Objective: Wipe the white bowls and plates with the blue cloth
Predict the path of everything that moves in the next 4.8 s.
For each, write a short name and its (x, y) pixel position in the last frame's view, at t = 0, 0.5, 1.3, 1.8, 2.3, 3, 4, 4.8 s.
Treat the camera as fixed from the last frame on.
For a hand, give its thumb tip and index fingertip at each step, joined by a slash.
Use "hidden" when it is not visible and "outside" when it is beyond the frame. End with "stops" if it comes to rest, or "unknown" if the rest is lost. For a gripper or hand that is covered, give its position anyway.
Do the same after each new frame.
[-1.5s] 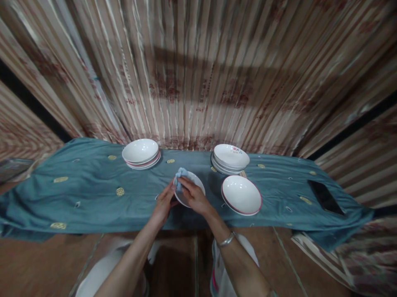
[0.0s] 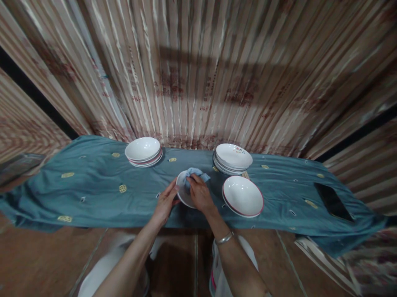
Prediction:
light blue cloth: (195, 176) (189, 194) (181, 173) (190, 178) (178, 177) (198, 180) hidden (187, 198)
right hand: (192, 186)/(184, 178) (192, 199)/(184, 200) (186, 182)/(180, 171) (196, 181)/(193, 170) (182, 189)/(175, 184) (195, 188)/(190, 189) unknown

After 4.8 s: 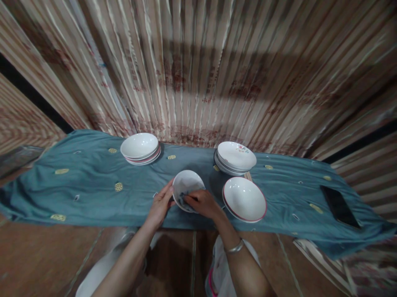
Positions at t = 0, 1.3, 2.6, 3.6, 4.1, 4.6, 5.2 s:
light blue cloth: (185, 199) (197, 184) (192, 186) (189, 174) (195, 185) (189, 205) (177, 198)
left hand: (174, 186)/(176, 179) (177, 187)/(177, 179) (176, 189)/(177, 179) (180, 193)/(181, 181) (178, 195)/(179, 182) (178, 194)/(180, 181) (173, 193)/(180, 184)
right hand: (185, 197)/(189, 207) (200, 188)/(196, 188) (197, 194)/(191, 193) (192, 183)/(188, 171) (204, 192)/(199, 181) (194, 210)/(189, 213) (178, 198)/(174, 193)

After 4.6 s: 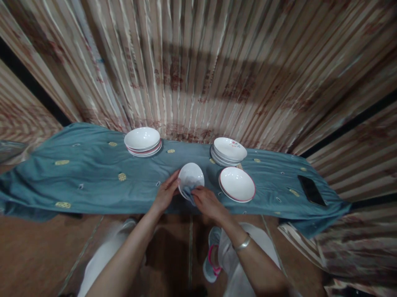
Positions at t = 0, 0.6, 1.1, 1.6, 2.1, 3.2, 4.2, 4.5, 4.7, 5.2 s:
small white bowl with red flowers: (191, 180) (191, 180) (190, 181) (191, 180) (190, 182) (192, 179) (182, 184) (179, 184) (176, 181) (175, 183)
light blue cloth: (190, 191) (180, 184) (186, 175) (188, 183) (185, 173) (186, 180) (201, 165) (202, 161) (186, 161) (174, 167)
left hand: (182, 179)/(181, 170) (177, 178)/(181, 172) (186, 189)/(182, 172) (185, 186)/(180, 171) (185, 186)/(180, 171) (186, 191)/(181, 173) (163, 180)/(171, 175) (166, 180)/(172, 176) (166, 178)/(171, 176) (163, 175)/(172, 172)
right hand: (194, 195)/(189, 198) (181, 183)/(177, 180) (186, 178)/(183, 174) (185, 187)/(183, 191) (187, 173)/(182, 169) (179, 184)/(178, 184) (197, 166)/(196, 171) (205, 159)/(199, 163) (187, 172)/(182, 167) (175, 180)/(172, 167)

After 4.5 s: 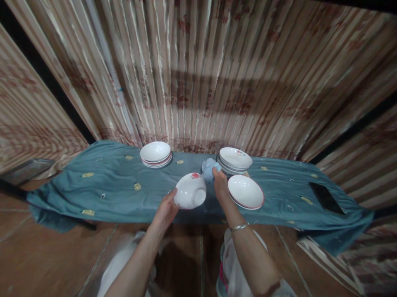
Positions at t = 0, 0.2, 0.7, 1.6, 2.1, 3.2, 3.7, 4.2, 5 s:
small white bowl with red flowers: (190, 191) (187, 188) (186, 190) (184, 188) (185, 190) (176, 181) (187, 181) (188, 188) (179, 185)
light blue cloth: (210, 169) (195, 169) (184, 176) (178, 181) (189, 176) (180, 190) (181, 182) (191, 171) (195, 178)
left hand: (178, 188)/(183, 184) (178, 185)/(182, 183) (176, 183)/(183, 180) (176, 187)/(180, 184) (175, 185)/(180, 180) (166, 182)/(174, 179) (170, 180)/(180, 180) (181, 183)/(186, 184) (166, 183)/(172, 177)
right hand: (213, 167)/(208, 171) (197, 179)/(192, 175) (186, 187)/(183, 175) (177, 199)/(173, 185) (195, 173)/(188, 170) (173, 217)/(176, 196) (175, 205)/(173, 190) (195, 176)/(190, 169) (193, 180)/(190, 176)

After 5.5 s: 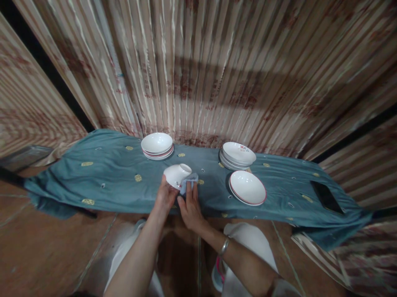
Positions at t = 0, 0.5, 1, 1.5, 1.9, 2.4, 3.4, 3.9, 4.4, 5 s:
small white bowl with red flowers: (177, 177) (178, 176) (187, 175) (187, 181) (188, 179) (181, 179) (183, 176) stops
light blue cloth: (189, 182) (182, 183) (181, 178) (192, 164) (199, 168) (196, 176) (186, 179) (195, 170) (194, 181) (197, 174)
left hand: (165, 174)/(173, 168) (167, 173)/(175, 171) (167, 171)/(183, 170) (179, 173)/(186, 175) (179, 173)/(184, 175) (168, 175)/(175, 170) (173, 173)/(180, 173) (178, 173)/(185, 172) (171, 173)/(178, 170) (175, 173)/(182, 170)
right hand: (177, 199)/(187, 182) (174, 209)/(174, 191) (177, 199)/(172, 188) (192, 174)/(189, 165) (202, 167)/(196, 163) (193, 177)/(194, 173) (180, 198)/(181, 184) (196, 175)/(194, 167) (193, 185)/(193, 176) (192, 182)/(194, 170)

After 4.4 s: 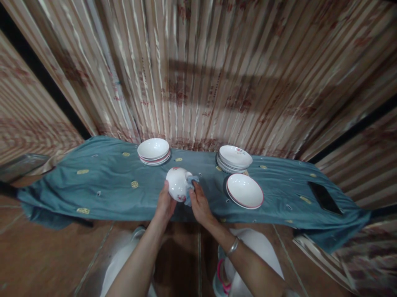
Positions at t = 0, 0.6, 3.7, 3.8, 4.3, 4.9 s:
small white bowl with red flowers: (179, 184) (182, 183) (178, 182) (180, 181) (180, 174) (179, 176)
light blue cloth: (191, 186) (194, 179) (191, 189) (191, 190) (188, 189) (195, 179)
left hand: (168, 179)/(175, 176) (171, 178)/(179, 175) (171, 177)/(173, 175) (174, 177)/(177, 173) (185, 183)/(183, 177) (185, 183)/(186, 178)
right hand: (190, 190)/(190, 180) (189, 188)/(191, 175) (194, 174)/(185, 176) (195, 174)/(186, 176) (190, 177)/(180, 181) (192, 179)/(191, 175)

